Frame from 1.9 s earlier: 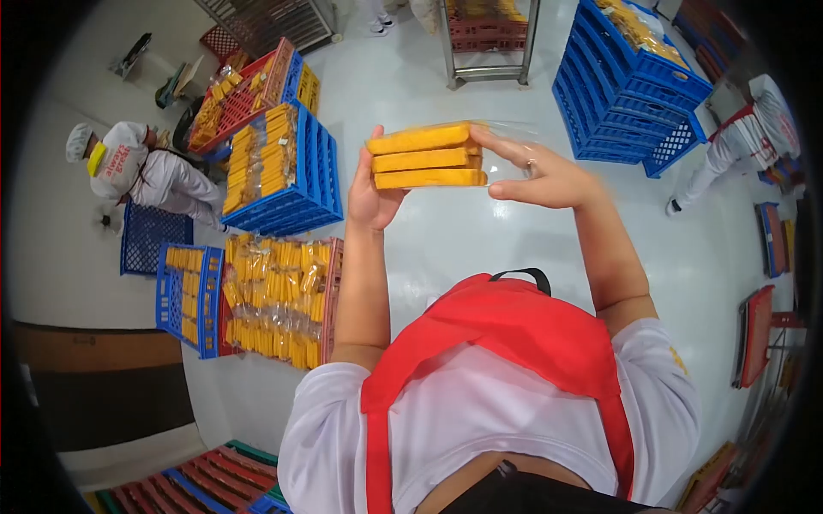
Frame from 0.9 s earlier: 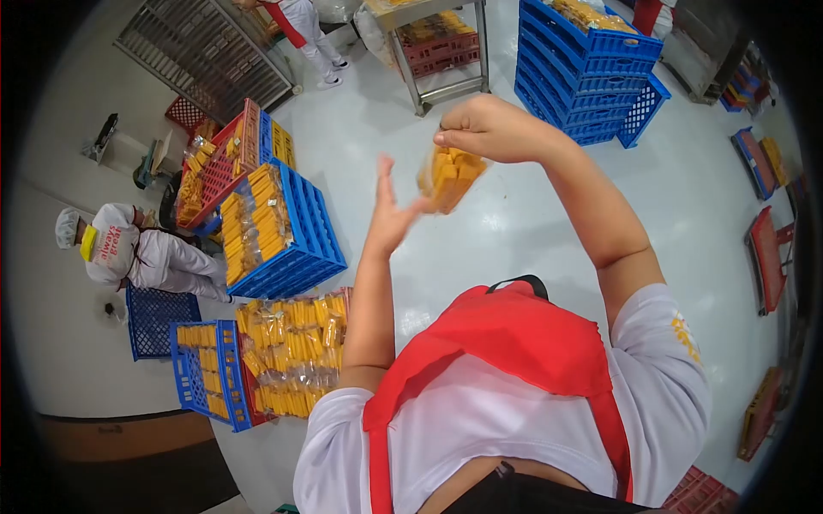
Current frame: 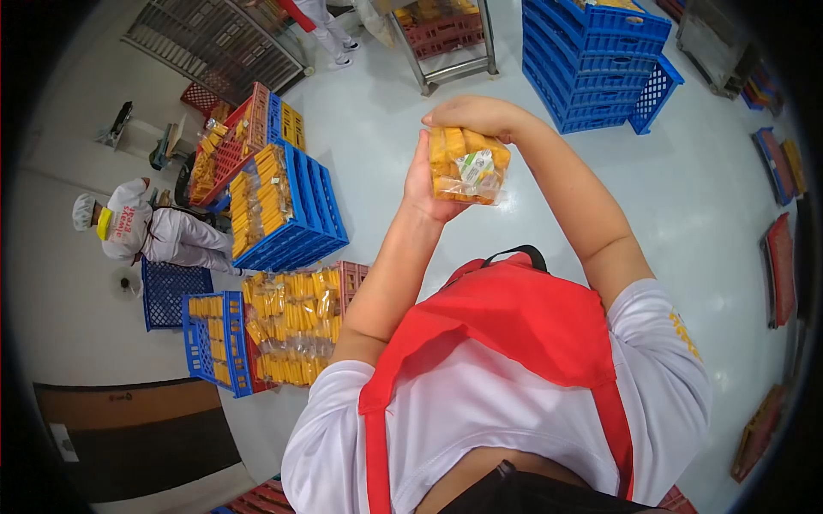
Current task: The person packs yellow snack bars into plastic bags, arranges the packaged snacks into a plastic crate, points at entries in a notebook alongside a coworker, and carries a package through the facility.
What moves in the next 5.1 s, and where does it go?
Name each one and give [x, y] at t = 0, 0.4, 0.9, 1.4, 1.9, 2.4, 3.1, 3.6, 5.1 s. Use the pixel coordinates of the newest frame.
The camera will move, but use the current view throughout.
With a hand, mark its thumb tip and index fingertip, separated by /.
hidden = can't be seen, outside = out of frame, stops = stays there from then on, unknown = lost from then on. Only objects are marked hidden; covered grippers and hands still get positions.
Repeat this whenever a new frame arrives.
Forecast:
clear bag of yellow snack bars: [467, 166] [486, 163] [357, 221] [266, 300] [253, 292] [260, 288] [287, 262] [332, 228] [277, 283]
left hand: [426, 129]/[471, 120] [437, 134]/[486, 127] [318, 214]/[356, 194] [243, 314]/[262, 288] [231, 306]/[246, 276] [237, 297]/[256, 269] [258, 275]/[285, 245] [296, 239]/[332, 206] [252, 299]/[268, 270]
right hand: [427, 121]/[432, 133] [440, 122]/[447, 138] [379, 140]/[377, 129] [433, 241]/[441, 243] [457, 247]/[467, 248] [488, 249]/[489, 247] [520, 267]/[528, 265] [552, 263]/[559, 266] [498, 251]/[502, 249]

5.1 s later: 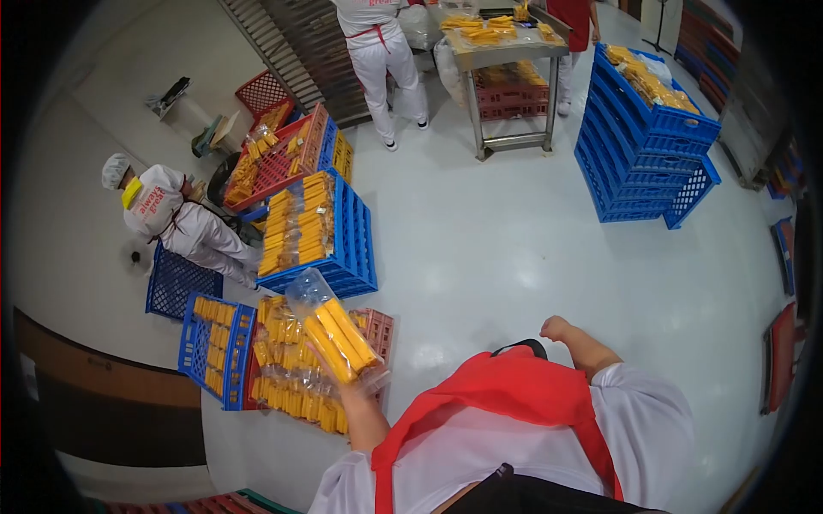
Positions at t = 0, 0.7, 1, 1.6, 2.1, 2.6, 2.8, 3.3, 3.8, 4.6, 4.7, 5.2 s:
clear bag of yellow snack bars: [338, 335] [364, 325] [389, 326] [396, 329] [383, 326] [390, 320] [398, 320] [375, 325] [364, 329] [316, 350] [312, 352] [305, 364]
left hand: [307, 346]/[330, 319] [332, 329]/[359, 304] [357, 332]/[385, 307] [361, 335]/[394, 308] [349, 329]/[380, 306] [356, 324]/[385, 301] [364, 324]/[397, 299] [343, 330]/[372, 305] [329, 338]/[361, 310] [289, 358]/[316, 331] [285, 358]/[312, 333] [279, 375]/[299, 349]
right hand: [541, 336]/[544, 334] [559, 352]/[564, 353] [573, 349]/[577, 351] [575, 351]/[578, 353] [569, 352]/[572, 351] [571, 350]/[573, 350] [575, 351]/[576, 350] [568, 347]/[571, 350] [562, 351]/[567, 353] [539, 349]/[543, 348] [539, 355]/[543, 355] [536, 365]/[536, 364]

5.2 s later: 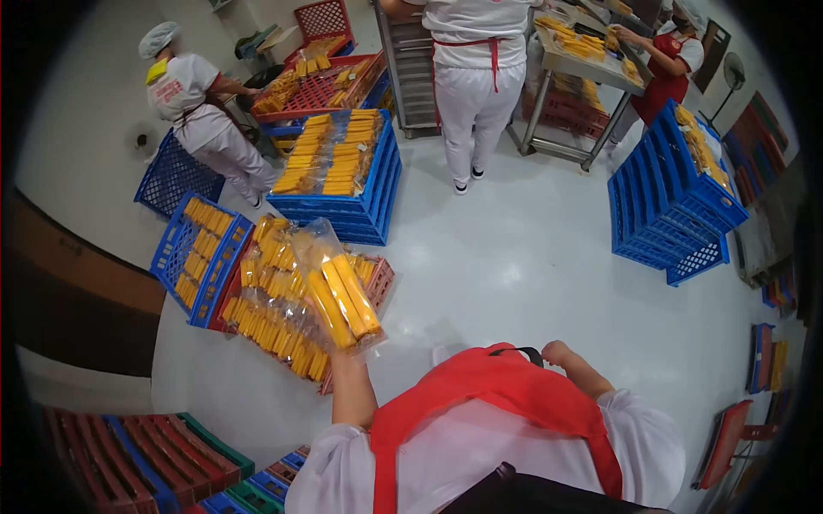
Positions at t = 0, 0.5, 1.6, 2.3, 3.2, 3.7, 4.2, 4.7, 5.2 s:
clear bag of yellow snack bars: [339, 296] [381, 332] [330, 370] [268, 315] [276, 380] [262, 379] [226, 331] [216, 307] [236, 287]
tall metal tray rack: [418, 67] [418, 67] [418, 67] [418, 67] [418, 67] [418, 67] [418, 67] [418, 67] [456, 104]
left hand: [305, 302]/[335, 277] [339, 341]/[380, 310] [292, 378]/[334, 348] [236, 314]/[275, 298] [237, 378]/[284, 358] [224, 373]/[269, 360] [200, 329]/[229, 312] [195, 307]/[222, 289] [214, 288]/[241, 270]
right hand: [543, 360]/[542, 359] [552, 383]/[554, 381] [535, 405]/[539, 411] [471, 401]/[476, 398] [490, 461]/[494, 464] [479, 448]/[480, 449] [409, 319]/[417, 304] [299, 136]/[297, 118] [416, 107]/[418, 98]

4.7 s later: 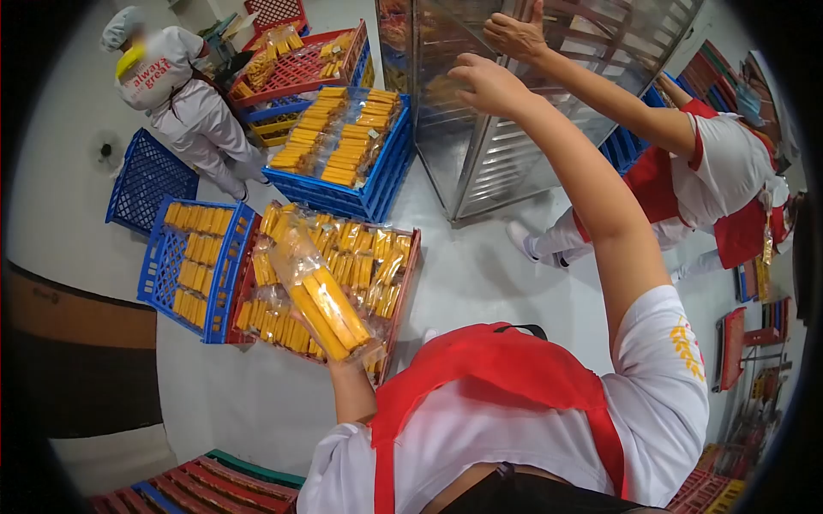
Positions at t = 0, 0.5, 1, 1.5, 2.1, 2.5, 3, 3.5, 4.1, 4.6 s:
clear bag of yellow snack bars: [325, 306] [336, 277] [323, 269] [361, 273] [395, 301] [404, 295] [366, 241] [351, 244] [343, 238] [356, 212]
tall metal tray rack: [521, 103] [516, 81] [519, 83] [519, 66] [527, 61] [515, 54] [512, 39] [506, 55] stops
left hand: [292, 314]/[328, 281] [303, 284]/[337, 254] [288, 276]/[319, 244] [321, 285]/[357, 246] [359, 320]/[382, 274] [375, 321]/[392, 278] [327, 253]/[363, 218] [316, 257]/[348, 225] [308, 248]/[341, 217] [320, 217]/[356, 192]
right hand: [462, 94]/[454, 76] [514, 84]/[512, 75] [531, 90]/[524, 76] [536, 95]/[531, 81] [537, 90]/[534, 80] [516, 94]/[516, 87] [521, 104]/[521, 94] [522, 110]/[519, 103] [517, 121]/[517, 117] [511, 166]/[511, 166]

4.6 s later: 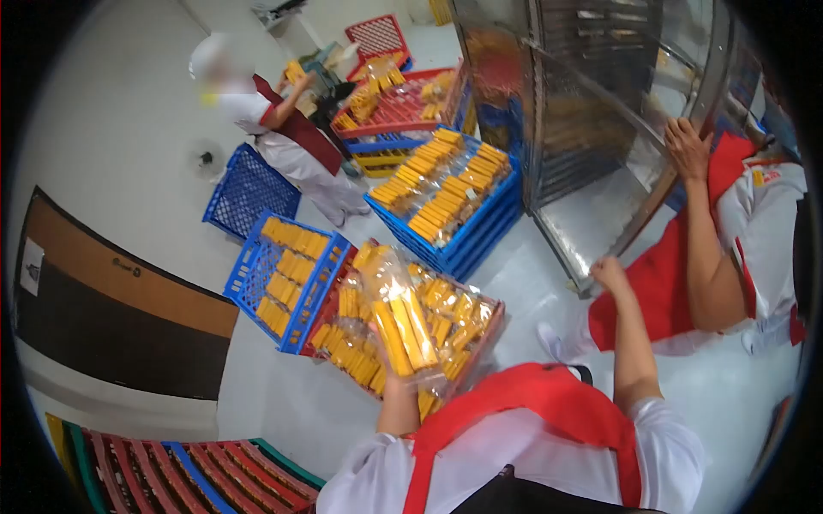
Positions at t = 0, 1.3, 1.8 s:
clear bag of yellow snack bars: [403, 325] [416, 315] [421, 318]
tall metal tray rack: [602, 122] [613, 131] [638, 159]
left hand: [367, 325]/[407, 304] [380, 313]/[421, 293] [383, 315]/[420, 297]
right hand: [594, 269]/[595, 268] [663, 202]/[677, 191] [711, 243]/[722, 240]

